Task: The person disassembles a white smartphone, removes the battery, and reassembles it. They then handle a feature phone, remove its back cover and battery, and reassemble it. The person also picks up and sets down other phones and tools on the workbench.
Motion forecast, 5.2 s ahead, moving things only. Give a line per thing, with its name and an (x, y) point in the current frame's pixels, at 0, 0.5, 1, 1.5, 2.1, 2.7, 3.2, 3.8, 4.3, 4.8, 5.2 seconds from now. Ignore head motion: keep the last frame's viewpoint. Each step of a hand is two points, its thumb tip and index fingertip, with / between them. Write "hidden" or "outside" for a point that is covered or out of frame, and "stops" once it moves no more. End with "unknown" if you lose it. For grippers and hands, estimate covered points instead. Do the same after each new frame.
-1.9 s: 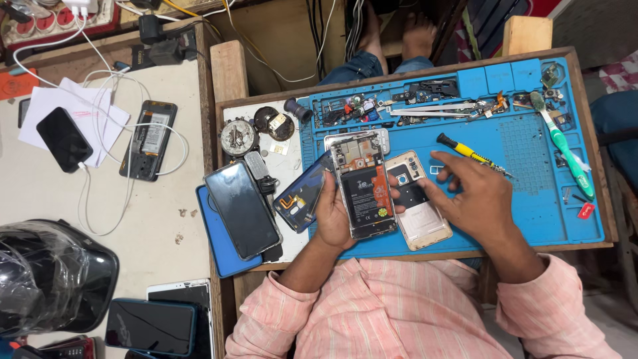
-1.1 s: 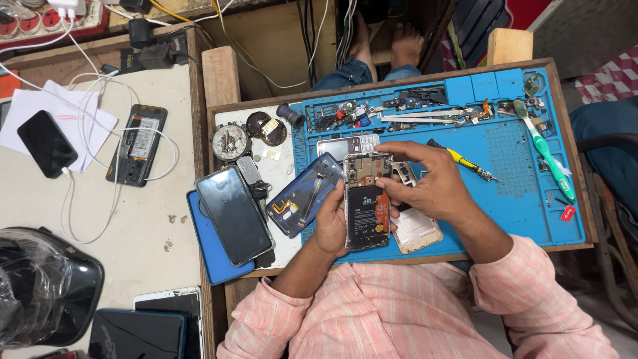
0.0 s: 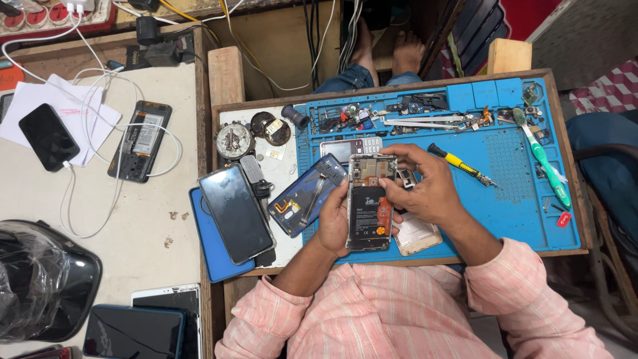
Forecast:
white smartphone: (371, 202) (374, 205) (375, 206) (346, 184) (332, 182) (351, 187) (375, 194) (381, 197) (382, 191) (382, 192) (383, 197)
gold phone back cover: (414, 221) (414, 221) (414, 221) (414, 221) (410, 197) (430, 193) (453, 181) (390, 189) (378, 192) (377, 194) (378, 199)
left hand: (343, 179)/(392, 184) (345, 178)/(397, 186) (348, 178)/(401, 188) (311, 172)/(363, 161) (297, 180)/(344, 152) (327, 182)/(359, 156) (367, 189)/(380, 162) (391, 205)/(374, 157) (393, 214)/(365, 154) (401, 221)/(350, 147) (403, 220)/(358, 148)
right hand: (383, 183)/(383, 152) (402, 174)/(387, 154) (413, 173)/(392, 155) (442, 161)/(438, 126) (399, 239)/(419, 175) (434, 204)/(432, 181) (483, 197)/(437, 177) (404, 225)/(403, 182) (389, 234)/(394, 188) (393, 240)/(394, 187) (389, 236)/(390, 192)

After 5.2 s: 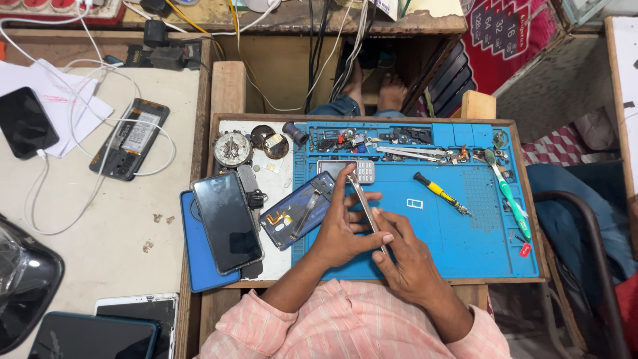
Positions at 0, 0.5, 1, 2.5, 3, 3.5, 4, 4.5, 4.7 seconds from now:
white smartphone: (369, 214) (390, 221) (387, 223) (404, 232) (413, 236) (412, 245) (419, 236) (422, 215) (414, 216)
left hand: (386, 238)/(348, 167) (374, 207)/(380, 178) (365, 203)/(375, 189) (383, 239)/(393, 225) (391, 241)/(399, 232) (402, 254)/(407, 239) (398, 244)/(403, 233) (391, 228)/(396, 217) (380, 219)/(385, 215)
right hand: (373, 252)/(376, 210) (407, 236)/(399, 206) (413, 227)/(392, 210) (429, 222)/(419, 216) (435, 236)/(434, 228) (421, 243)/(425, 235) (435, 238)/(433, 224) (448, 209)/(442, 196) (442, 213)/(439, 200)

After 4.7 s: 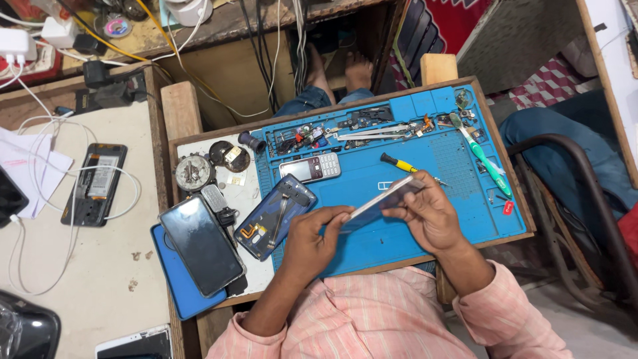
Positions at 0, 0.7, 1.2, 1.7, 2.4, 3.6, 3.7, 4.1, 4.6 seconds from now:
white smartphone: (382, 202) (407, 226) (401, 227) (382, 231) (364, 235) (370, 228) (373, 226) (384, 232) (388, 234)
left hand: (346, 214)/(351, 208) (386, 237)/(384, 231) (391, 237)/(389, 232) (352, 246)/(355, 230) (346, 238)/(352, 230) (341, 245)/(345, 231) (346, 244)/(348, 230) (367, 244)/(367, 233) (363, 242)/(364, 237)
right hand: (411, 193)/(406, 181) (427, 240)/(423, 220) (416, 231)/(416, 225) (412, 227)/(414, 220) (381, 235)/(381, 229) (383, 228)/(376, 224) (379, 228)/(371, 223) (405, 225)/(401, 217) (395, 234)/(391, 229)

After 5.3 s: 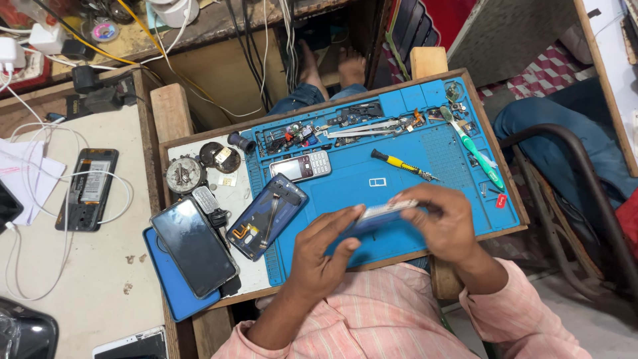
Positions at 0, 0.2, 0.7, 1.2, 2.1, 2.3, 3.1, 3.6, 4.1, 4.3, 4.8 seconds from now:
white smartphone: (381, 215) (378, 210) (347, 238) (345, 239) (358, 234) (364, 232) (368, 232) (381, 229) (361, 236) (351, 240) (327, 245)
left hand: (359, 239)/(358, 211) (357, 230)/(357, 211) (347, 244)/(346, 231) (348, 244)/(345, 237) (349, 239)/(348, 233) (352, 239)/(351, 232) (360, 237)/(359, 231) (360, 236)/(359, 232) (315, 249)/(316, 241) (313, 251)/(314, 244) (319, 250)/(316, 244)
right hand: (403, 214)/(400, 202) (422, 202)/(414, 190) (365, 236)/(365, 230) (356, 240)/(358, 235) (370, 233)/(372, 228) (379, 230)/(381, 224) (375, 235)/(375, 228) (401, 225)/(401, 220) (393, 231)/(395, 223) (385, 232)/(385, 226) (331, 249)/(330, 242)

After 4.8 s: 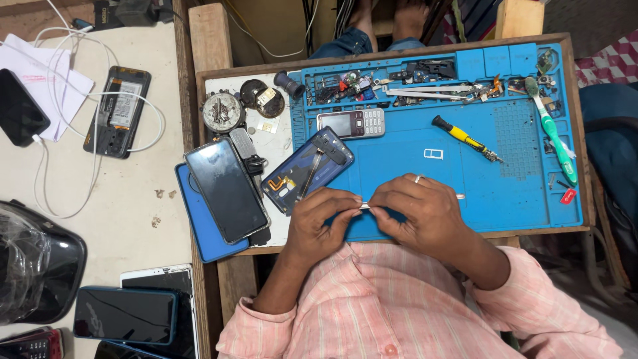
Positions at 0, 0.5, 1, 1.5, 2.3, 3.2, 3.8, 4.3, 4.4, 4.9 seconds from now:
white smartphone: (369, 205) (373, 205) (392, 199) (405, 204) (421, 199) (415, 189) (402, 196) (408, 192) (409, 193) (348, 184)
left hand: (358, 209)/(356, 203) (358, 211)/(354, 206) (356, 203)/(356, 188) (397, 219)/(391, 206) (401, 218)/(394, 196) (379, 198)/(381, 186) (384, 204)/(384, 195) (374, 201)/(376, 192) (379, 199)/(378, 187) (350, 178)/(344, 159)
right hand: (373, 211)/(374, 203) (389, 210)/(391, 202) (422, 188)/(420, 183) (420, 200)/(415, 188) (453, 189)/(453, 182) (439, 192)/(435, 179) (417, 196)/(421, 189) (427, 197)/(430, 186) (428, 196)/(432, 185) (396, 209)/(383, 188)

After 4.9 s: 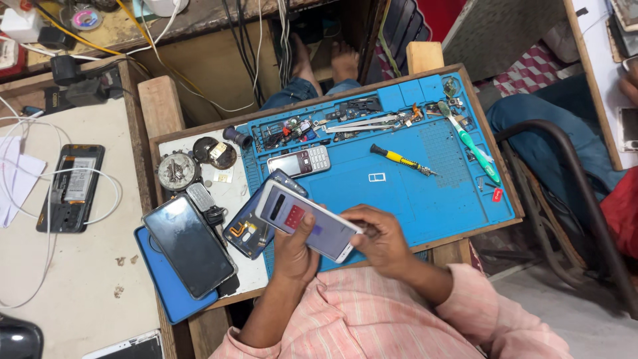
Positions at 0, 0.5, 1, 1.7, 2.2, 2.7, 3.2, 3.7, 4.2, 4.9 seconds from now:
white smartphone: (309, 221) (296, 241) (304, 240) (303, 237) (302, 235) (302, 233) (294, 232) (307, 224) (357, 235) (313, 214)
white SIM card tray: (378, 182) (377, 184) (349, 235) (347, 247) (344, 246) (344, 244) hidden hidden hidden hidden
left hand: (310, 216)/(304, 200) (283, 239)/(290, 229) (303, 238)/(302, 228) (312, 233)/(300, 215) (315, 229)/(307, 222) (315, 228)/(306, 218) (307, 225)/(298, 216) (290, 255)/(301, 203) (321, 211)/(383, 219) (278, 205)/(326, 186)
right hand: (353, 238)/(341, 220) (382, 189)/(384, 181) (354, 232)/(354, 229) (354, 249)/(357, 240) (348, 250)/(355, 245) (347, 247)/(354, 243) (338, 254)/(338, 246) (353, 228)/(351, 215) (365, 196)/(364, 183) (336, 256)/(336, 189)

